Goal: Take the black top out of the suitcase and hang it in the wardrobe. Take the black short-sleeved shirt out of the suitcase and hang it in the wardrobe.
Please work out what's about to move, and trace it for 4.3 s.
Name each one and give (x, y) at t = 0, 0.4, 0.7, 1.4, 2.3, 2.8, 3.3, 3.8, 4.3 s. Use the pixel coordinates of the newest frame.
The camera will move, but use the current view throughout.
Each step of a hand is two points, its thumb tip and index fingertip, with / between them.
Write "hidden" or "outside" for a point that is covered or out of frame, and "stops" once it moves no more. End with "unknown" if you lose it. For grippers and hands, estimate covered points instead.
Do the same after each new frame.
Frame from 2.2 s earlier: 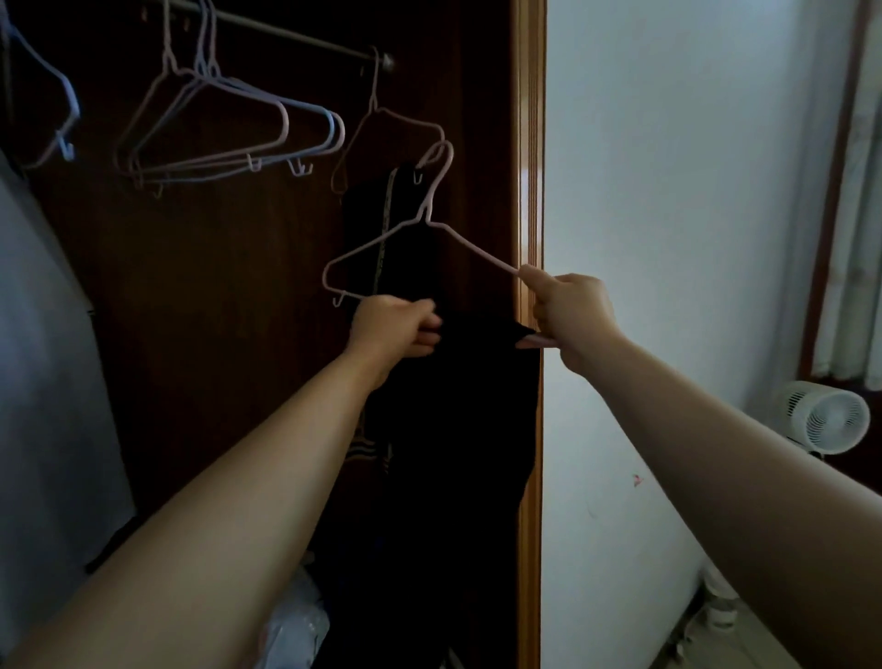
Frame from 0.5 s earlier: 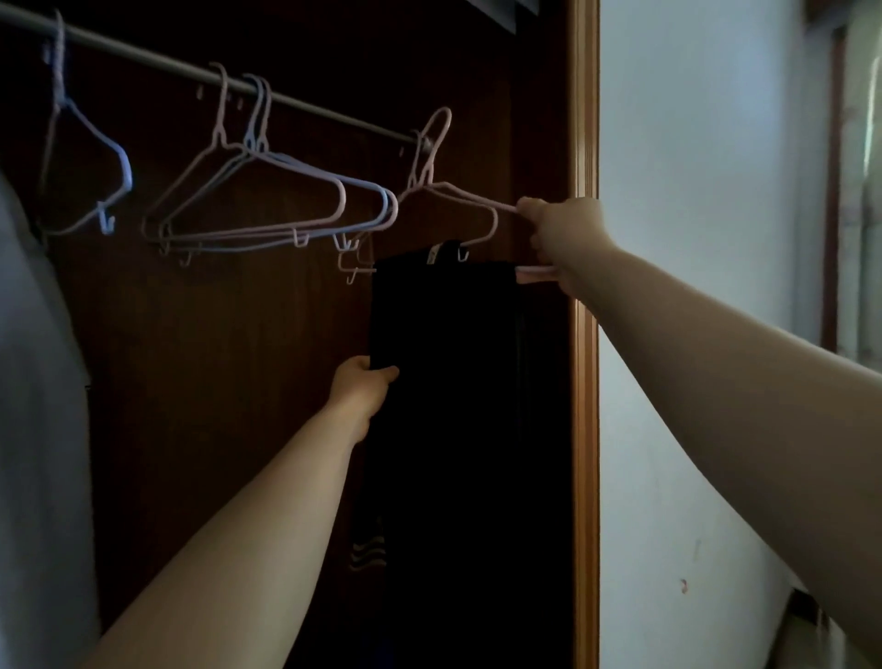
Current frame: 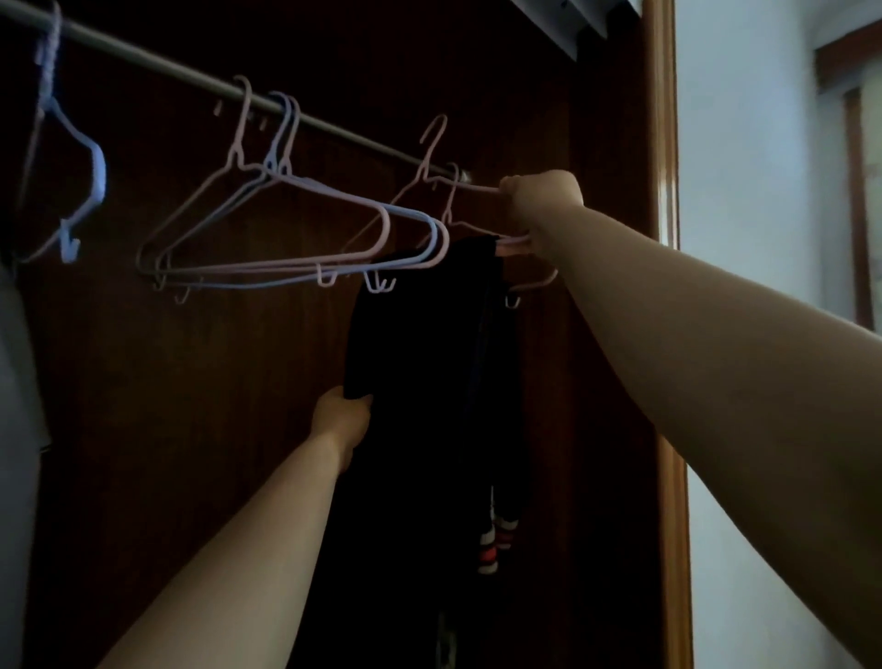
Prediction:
black top: (413, 435) (415, 425) (427, 438) (453, 507) hidden hidden hidden hidden hidden
pink plastic hanger: (425, 210) (421, 219) (413, 234) (424, 239) stops
right hand: (500, 188)/(502, 193) (488, 201)/(492, 200) (493, 222)/(491, 233) (540, 287)/(540, 297) outside unknown

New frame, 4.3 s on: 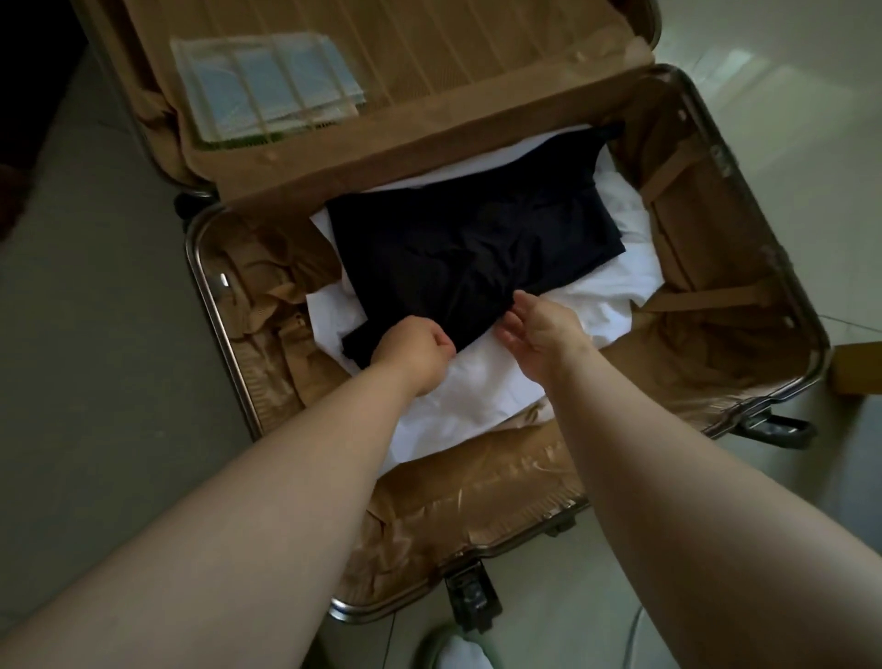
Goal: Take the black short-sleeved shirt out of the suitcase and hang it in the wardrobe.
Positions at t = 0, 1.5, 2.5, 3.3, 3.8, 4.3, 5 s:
black short-sleeved shirt: (471, 241) (451, 316) hidden hidden hidden hidden hidden
left hand: (443, 346)/(454, 349) (337, 268)/(416, 275) unknown
right hand: (509, 299)/(504, 295) (568, 257)/(517, 283) unknown

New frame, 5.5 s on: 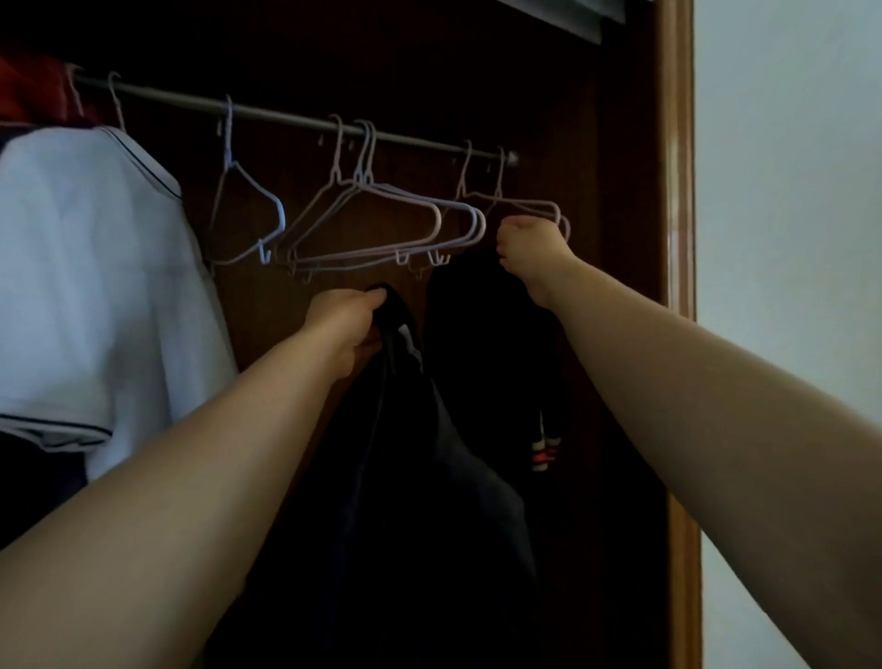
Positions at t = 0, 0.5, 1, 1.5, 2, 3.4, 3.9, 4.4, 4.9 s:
black short-sleeved shirt: (393, 503) (372, 449) (371, 451) (373, 561) (509, 667) outside outside (403, 642) (422, 615)
pink plastic hanger: (386, 225) (372, 220) (387, 184) (470, 333) (494, 418) (602, 562) (569, 528) (578, 499) (515, 504)
left hand: (385, 292)/(387, 296) (355, 284)/(346, 290) (362, 295)/(362, 301) (400, 378)/(378, 390) (466, 434)/(470, 442) (392, 449)/(398, 443) (446, 447)/(457, 436) (389, 412)/(394, 407) (525, 406)/(529, 406)
right hand: (502, 241)/(495, 240) (432, 176)/(418, 192) (426, 168)/(422, 174) (533, 328)/(526, 336) (605, 519)/(586, 503) (595, 497)/(628, 522) (567, 461)/(592, 480) (584, 433)/(608, 453) (516, 442)/(539, 461)

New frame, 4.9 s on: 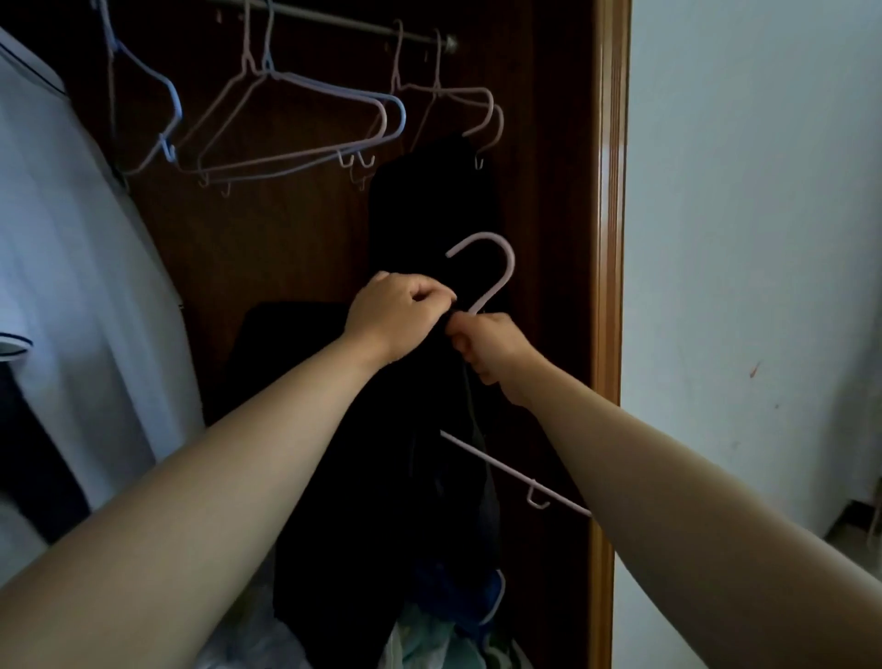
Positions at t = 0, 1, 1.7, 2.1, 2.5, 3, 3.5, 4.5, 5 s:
black short-sleeved shirt: (365, 476) (387, 478) (407, 471) (429, 473) (420, 474) (416, 480) (403, 472) (405, 472) (421, 466)
pink plastic hanger: (448, 383) (453, 313) (369, 312) (397, 295) (396, 307) (368, 321) (323, 324) (390, 338) (397, 315)
left hand: (451, 292)/(459, 295) (409, 282)/(418, 283) (313, 307)/(323, 315) (351, 281)/(347, 306) (343, 289)/(336, 320) (319, 310)/(297, 342) (303, 305)/(287, 331) (391, 305)/(371, 328) (362, 333)/(350, 285)
right hand: (447, 329)/(465, 342) (469, 413)/(476, 424) (544, 343)/(529, 306) (545, 321)/(525, 294) (567, 347)/(545, 328) (562, 330)/(541, 313) (536, 305)/(510, 280) (443, 292)/(440, 300) (486, 292)/(487, 294)

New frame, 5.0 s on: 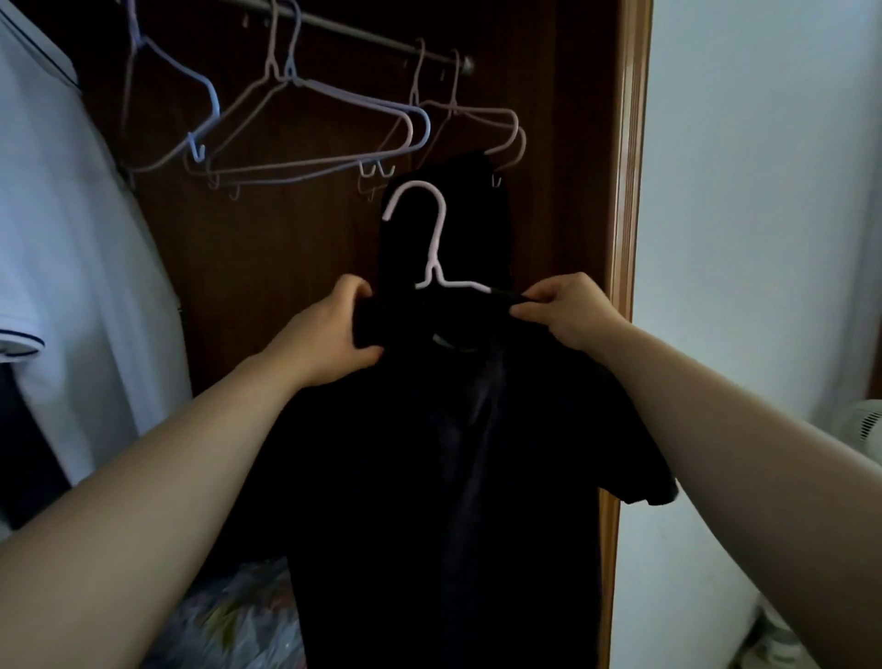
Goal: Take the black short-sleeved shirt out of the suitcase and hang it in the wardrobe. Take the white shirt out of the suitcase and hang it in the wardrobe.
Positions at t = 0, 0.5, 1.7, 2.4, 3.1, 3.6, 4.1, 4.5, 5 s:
black short-sleeved shirt: (444, 483) (472, 474) (451, 285) (385, 245) (394, 275) (425, 301) (488, 315) hidden hidden
pink plastic hanger: (437, 328) (459, 309) (420, 135) (362, 97) (361, 127) (391, 129) hidden hidden hidden
left hand: (384, 345)/(373, 296) (339, 314)/(347, 309) (336, 131)/(364, 145) (313, 133)/(325, 142) (336, 165)/(371, 175) (431, 249)/(459, 258) (669, 449)/(695, 452) outside outside
right hand: (512, 308)/(514, 311) (536, 295)/(535, 294) (509, 138)/(517, 140) (438, 75)/(439, 69) (479, 139)/(482, 140) (538, 240)/(545, 247) (800, 458)/(790, 464) outside outside

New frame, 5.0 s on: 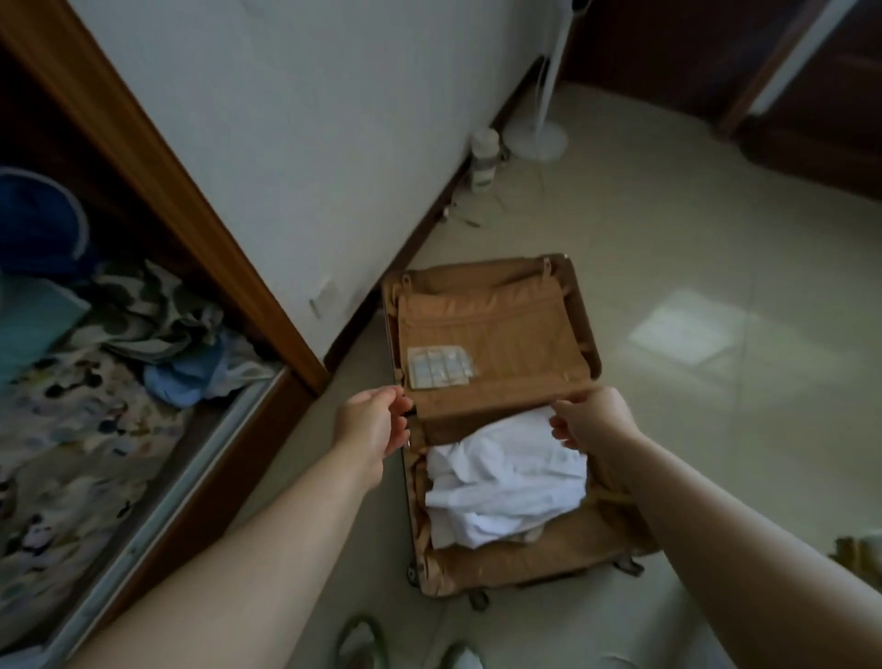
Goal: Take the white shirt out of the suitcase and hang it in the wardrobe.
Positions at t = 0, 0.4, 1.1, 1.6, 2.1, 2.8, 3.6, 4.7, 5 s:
white shirt: (506, 479) (506, 479) (506, 479) (490, 478) (464, 442) (342, 246) hidden hidden hidden
left hand: (388, 392)/(403, 388) (433, 477)/(437, 478) (440, 505)/(440, 501) (448, 494)/(445, 498) (426, 422)/(442, 431) (267, 87)/(321, 57) outside unknown
right hand: (560, 402)/(555, 415) (529, 500)/(521, 499) (496, 517)/(489, 481) (511, 468)/(506, 469) (496, 418)/(486, 425) (311, 187)/(358, 184) unknown

